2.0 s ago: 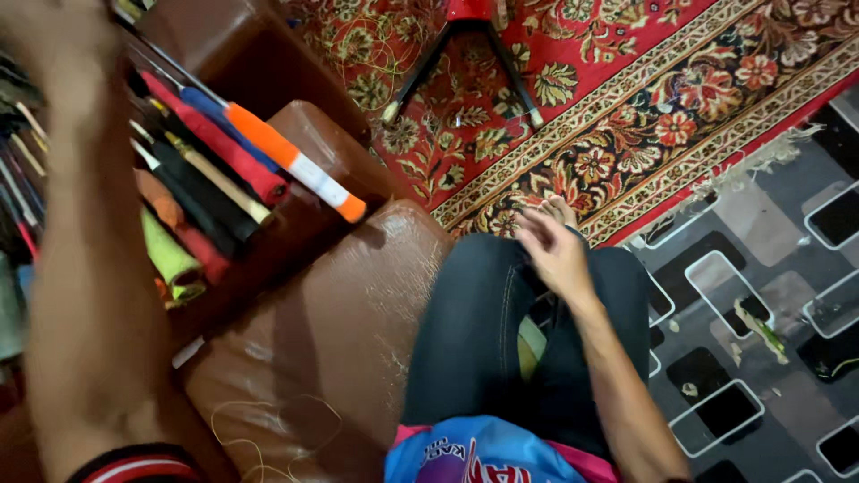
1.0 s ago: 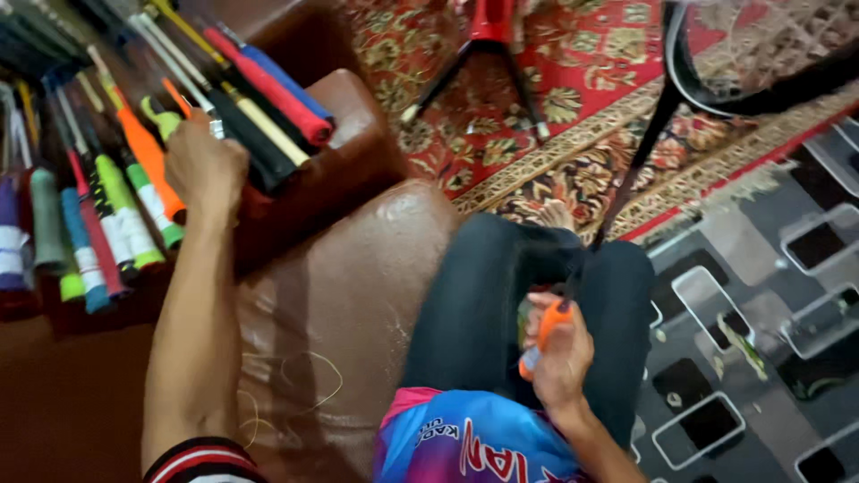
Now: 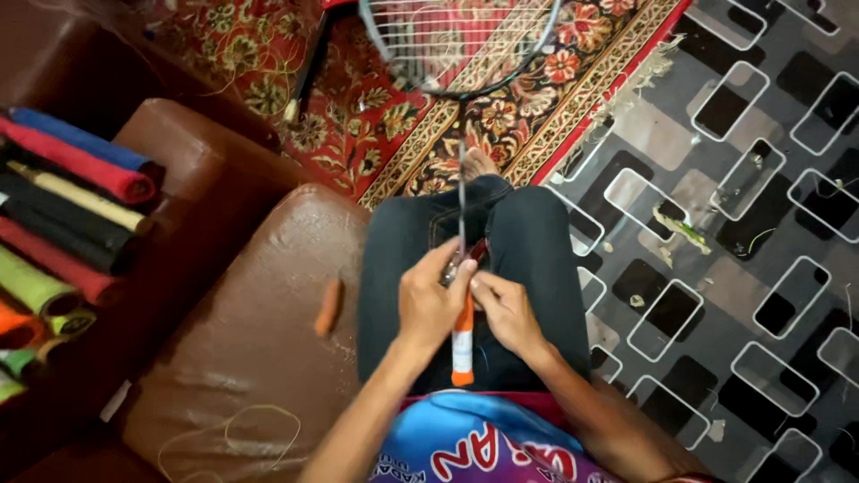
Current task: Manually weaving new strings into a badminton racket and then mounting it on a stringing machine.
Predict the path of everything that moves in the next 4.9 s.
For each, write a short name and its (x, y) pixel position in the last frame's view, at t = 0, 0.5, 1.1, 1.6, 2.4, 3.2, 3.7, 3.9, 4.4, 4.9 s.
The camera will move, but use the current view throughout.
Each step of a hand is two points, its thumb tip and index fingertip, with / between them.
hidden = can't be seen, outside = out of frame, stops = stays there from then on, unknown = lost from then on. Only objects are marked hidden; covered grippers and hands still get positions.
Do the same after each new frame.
badminton racket with orange and white grip: (463, 121) (515, 100) (505, 174) (508, 174) (515, 167) (526, 162) (525, 163) (519, 165) (520, 162) (519, 171)
orange-handled string hook: (329, 306) (329, 306) (329, 306) (347, 286) (471, 161) (503, 162) (545, 239) (515, 176) (510, 170) (491, 236)
black-handled cutting pliers: (451, 271) (514, 269) (287, 280) (356, 330) stops
left hand: (464, 261)/(457, 243) (532, 253)/(532, 271) (292, 282)/(280, 281) (344, 303)/(334, 299) (458, 163)/(464, 153) (490, 135)/(484, 135) (542, 238)/(545, 236) (517, 191)/(519, 189) (500, 151)/(488, 148) (486, 261)/(480, 249)
right hand: (470, 281)/(468, 286) (540, 48)/(520, 31) (491, 143)/(489, 152) (494, 145)/(500, 148) (509, 135)/(511, 145) (520, 132)/(530, 142) (517, 135)/(521, 140) (511, 137)/(522, 148) (510, 133)/(516, 141) (509, 141)/(513, 147)

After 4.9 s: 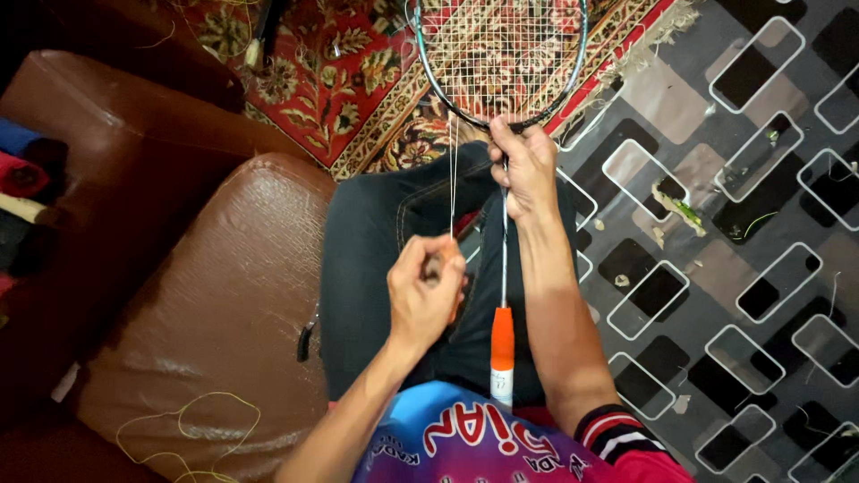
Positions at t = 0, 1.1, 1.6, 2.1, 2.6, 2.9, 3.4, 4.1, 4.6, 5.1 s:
badminton racket with orange and white grip: (505, 150) (517, 147) (511, 146) (503, 157) (512, 157) (515, 148) (519, 141) (478, 203) (468, 199) (478, 200)
orange-handled string hook: (452, 262) (489, 187) (486, 181) (450, 267) (427, 246) (443, 157) (480, 171) (467, 204) (451, 238) (461, 240)
left hand: (458, 261)/(452, 246) (488, 152)/(477, 135) (496, 147)/(488, 134) (461, 260)/(458, 260) (431, 235)/(432, 236) (444, 154)/(430, 137) (484, 160)/(472, 140) (477, 203)/(469, 178) (457, 204)/(454, 195) (464, 206)/(458, 193)
right hand: (494, 113)/(500, 120) (492, 105)/(513, 119) (489, 110)/(495, 123) (484, 126)/(494, 132) (491, 129)/(496, 125) (498, 115)/(500, 108) (518, 78)/(512, 87) (481, 158)/(484, 157) (470, 168)/(475, 157) (474, 157)/(483, 158)

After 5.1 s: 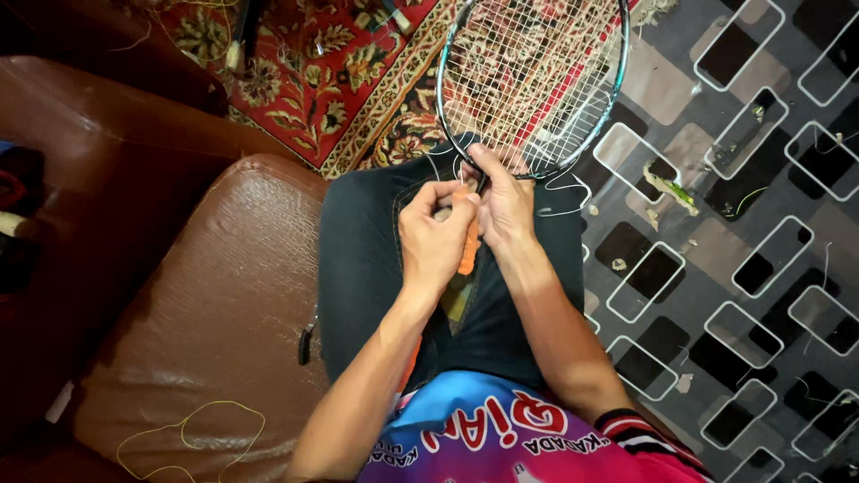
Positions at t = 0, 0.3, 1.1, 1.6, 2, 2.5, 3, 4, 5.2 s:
badminton racket with orange and white grip: (481, 190) (482, 191) (474, 190) (477, 190) (473, 189) (475, 161) (499, 163) (493, 158) (445, 186)
orange-handled string hook: (467, 231) (470, 228) (463, 228) (462, 230) (463, 232) (425, 285) (416, 291) (485, 210) (403, 353)
left hand: (468, 196)/(461, 184) (472, 196)/(463, 183) (458, 203)/(448, 187) (468, 199)/(464, 187) (459, 203)/(454, 187) (431, 285)/(430, 268) (423, 285)/(420, 276) (492, 180)/(490, 169) (410, 340)/(411, 329)
right hand: (474, 148)/(483, 148) (478, 147)/(487, 147) (471, 155)/(479, 147) (471, 144)/(485, 140) (473, 154)/(477, 149) (484, 125)/(484, 130) (514, 128)/(517, 124) (495, 129)/(506, 109) (470, 148)/(462, 156)

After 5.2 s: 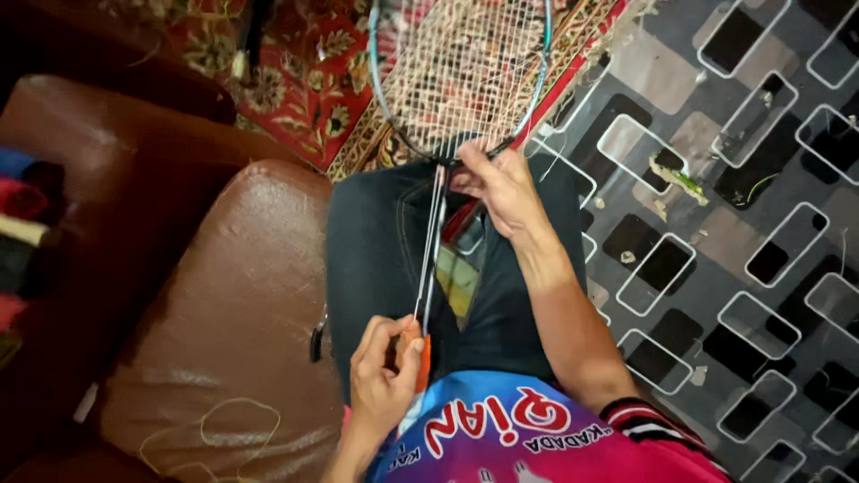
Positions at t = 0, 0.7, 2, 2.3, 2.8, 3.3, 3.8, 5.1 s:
badminton racket with orange and white grip: (446, 185) (483, 162) (468, 167) (461, 176) (454, 168) (456, 180) stops
orange-handled string hook: (408, 349) (423, 288) (492, 289) (472, 239) (447, 176) (408, 273) (406, 325) (441, 207)
left hand: (415, 336)/(415, 325) (429, 275)/(426, 266) (490, 275)/(494, 276) (575, 375)/(583, 362) (441, 144)/(426, 138) (419, 257)/(417, 253) (409, 315)/(411, 310) (441, 180)/(434, 172)
right hand: (469, 147)/(462, 155) (491, 136)/(471, 132) (471, 129)/(475, 138) (460, 139)/(467, 147) (450, 138)/(459, 141) (452, 151)/(461, 157) (449, 155)/(464, 160) (450, 149)/(455, 148)

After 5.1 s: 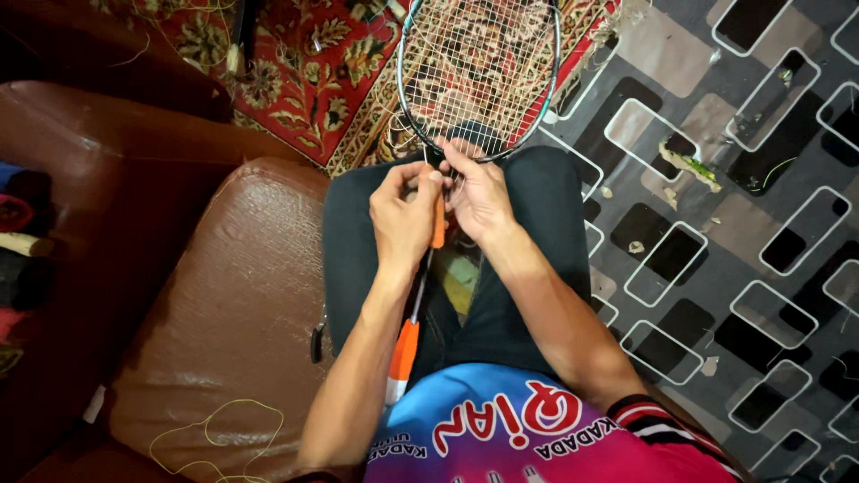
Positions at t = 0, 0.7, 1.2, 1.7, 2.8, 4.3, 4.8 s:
badminton racket with orange and white grip: (450, 178) (436, 190) (484, 137) (478, 152) (467, 155) stops
orange-handled string hook: (435, 204) (381, 354) (390, 247) (451, 169) (440, 193) (463, 203) (456, 206)
left hand: (433, 177)/(427, 168) (395, 341)/(391, 333) (401, 220)/(394, 215) (454, 150)/(442, 138) (447, 178)/(447, 168) (467, 167)/(469, 160) (460, 173)/(460, 168)
right hand: (443, 142)/(449, 140) (430, 166)/(436, 155) (476, 98)/(482, 96) (464, 104)/(466, 105) (453, 111)/(462, 118) (469, 104)/(477, 96) (465, 112)/(469, 110)

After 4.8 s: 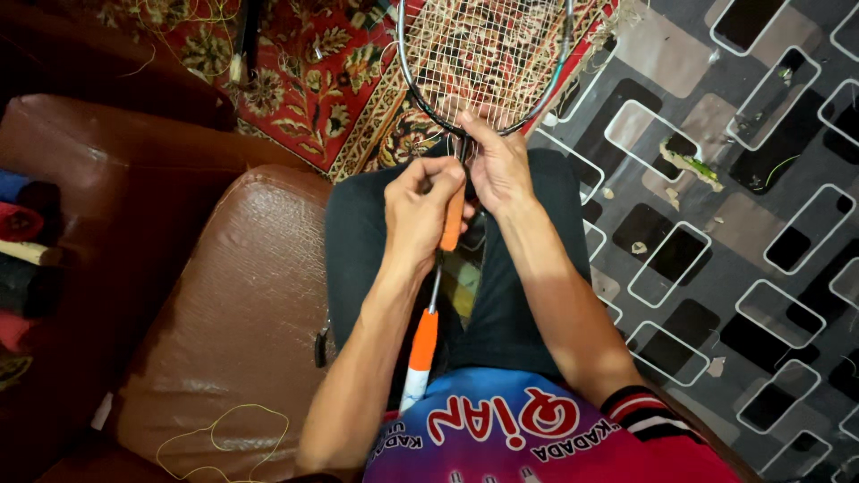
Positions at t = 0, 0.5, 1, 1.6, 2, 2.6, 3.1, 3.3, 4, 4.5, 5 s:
badminton racket with orange and white grip: (466, 156) (430, 175) (421, 170) (509, 182) (466, 233) (467, 256) (438, 266) (416, 271) (414, 268) (433, 272) (431, 286)
orange-handled string hook: (454, 208) (386, 289) (343, 370) (205, 354) (293, 357) (293, 357) (293, 357) (293, 357) (293, 357) (293, 357) hidden
black-handled cutting pliers: (322, 342) (322, 342) (322, 342) (322, 342) (326, 334) (296, 318) (397, 262) (405, 258) (405, 249) (309, 228) (298, 213)
left hand: (458, 175)/(458, 171) (417, 270)/(407, 253) (396, 299)/(394, 291) (248, 325)/(240, 322) (331, 341)/(315, 345) (321, 314)/(318, 328) (408, 265)/(417, 281) (419, 247)/(427, 271) (414, 236)/(408, 263) (337, 223)/(354, 237) (294, 193)/(305, 214)
right hand: (462, 116)/(466, 114) (439, 152)/(447, 143) (429, 140)/(433, 142) (478, 92)/(476, 102) (455, 203)/(458, 201) (447, 230)/(462, 247) (440, 224)/(427, 218) (427, 230)/(421, 211) (420, 230)/(427, 196) (428, 238)/(431, 215) (416, 279)/(416, 253)

